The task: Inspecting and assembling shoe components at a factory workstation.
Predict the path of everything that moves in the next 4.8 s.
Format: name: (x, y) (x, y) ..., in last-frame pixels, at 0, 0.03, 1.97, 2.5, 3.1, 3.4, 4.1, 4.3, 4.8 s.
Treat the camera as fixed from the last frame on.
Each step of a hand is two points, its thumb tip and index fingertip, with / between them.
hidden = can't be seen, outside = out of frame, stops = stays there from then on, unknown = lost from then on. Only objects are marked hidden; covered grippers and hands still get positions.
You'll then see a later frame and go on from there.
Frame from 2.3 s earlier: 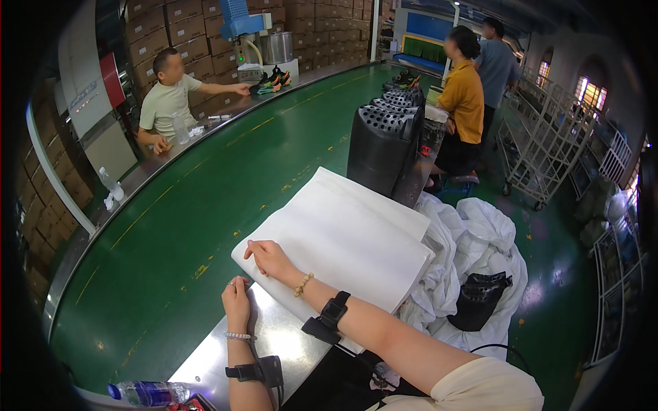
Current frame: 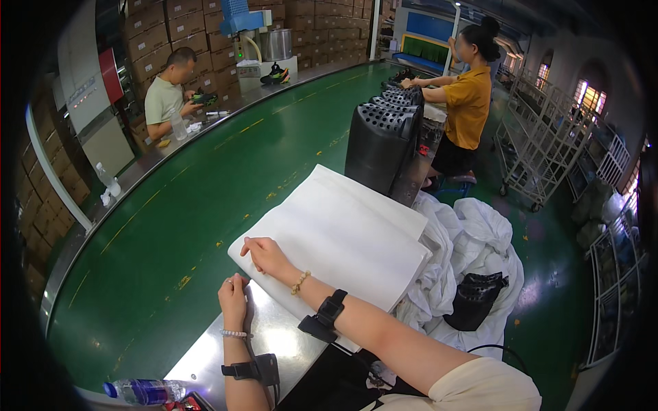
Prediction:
left hand: (236, 275)/(245, 284) (236, 275)/(245, 284) (236, 276)/(244, 284) (237, 274)/(245, 281) (235, 273)/(243, 282) (228, 268)/(234, 276) stops
right hand: (247, 237)/(246, 256) (246, 237)/(246, 256) (247, 238)/(246, 257) (247, 236)/(246, 255) (247, 233)/(245, 253) (323, 256)/(322, 258) (492, 288)/(487, 298) (491, 291)/(481, 304) (487, 303)/(476, 305)

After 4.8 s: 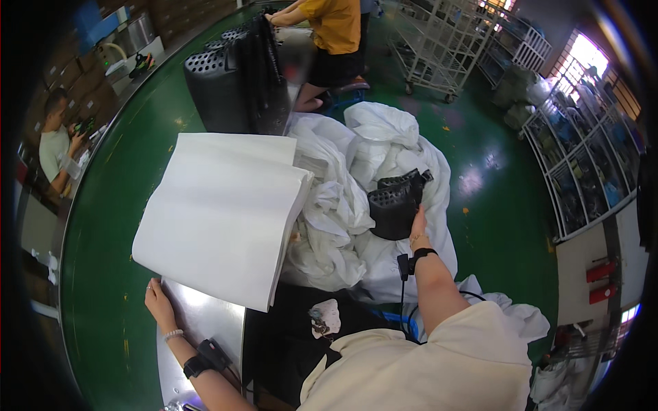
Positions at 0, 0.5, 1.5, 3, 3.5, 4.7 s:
large stack of black perforated shoe inserts: (394, 212) (416, 190) (195, 185) (182, 196) stops
small stack of black perforated shoe inserts: (399, 182) (399, 182) (399, 182) (404, 198) (399, 204) (431, 187)
right hand: (419, 202)/(408, 207) (451, 188)/(442, 179) (249, 173)/(239, 167) (436, 185)/(429, 190) (425, 195)/(415, 195) (458, 188)/(446, 182)

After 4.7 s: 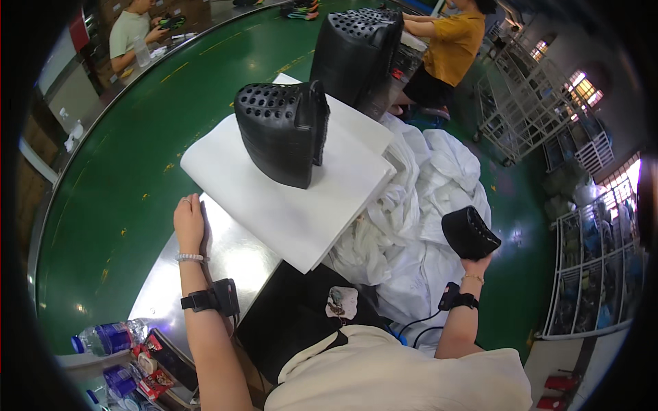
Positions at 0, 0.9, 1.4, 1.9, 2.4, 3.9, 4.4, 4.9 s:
small stack of black perforated shoe inserts: (470, 232) (422, 147) (343, 124) (339, 122) stops
white bottle with black cap: (461, 208) (461, 208) (461, 208) (461, 208) (461, 208) (458, 208) (470, 193) (416, 106)
left hand: (194, 195)/(197, 199) (196, 195)/(198, 197) (196, 197)/(198, 198) (195, 196)/(195, 199) (186, 193)/(183, 192) (181, 196)/(183, 200) (182, 197)/(184, 209) (185, 197)/(188, 205)
right hand: (491, 244)/(483, 234) (442, 161)/(431, 147) (366, 140)/(368, 129) (350, 144)/(359, 130) (496, 222)/(494, 220) (467, 215)/(475, 227) (479, 206)/(476, 205) (434, 117)/(432, 119)

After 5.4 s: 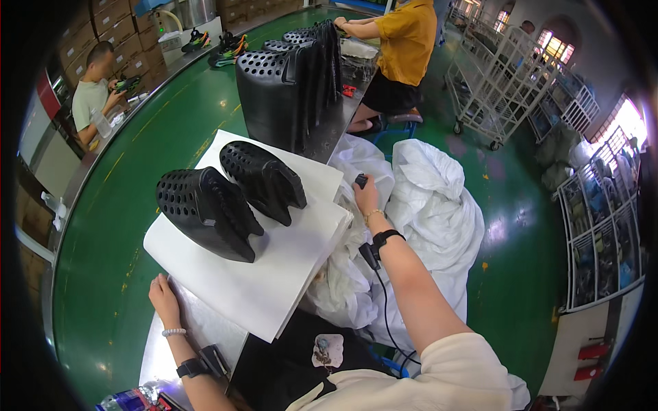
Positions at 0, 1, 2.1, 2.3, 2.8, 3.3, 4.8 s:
left hand: (160, 275)/(164, 278) (160, 270)/(163, 272) (163, 288)/(177, 280) (166, 296)/(178, 290) (172, 297)/(183, 288) (171, 293)/(180, 285) (183, 295)/(192, 288)
right hand: (355, 181)/(365, 173) (302, 242)/(305, 229) (108, 259)/(102, 274) (113, 284)/(109, 298) (113, 328)/(119, 345) (123, 329)/(130, 347) (124, 315)/(134, 343)

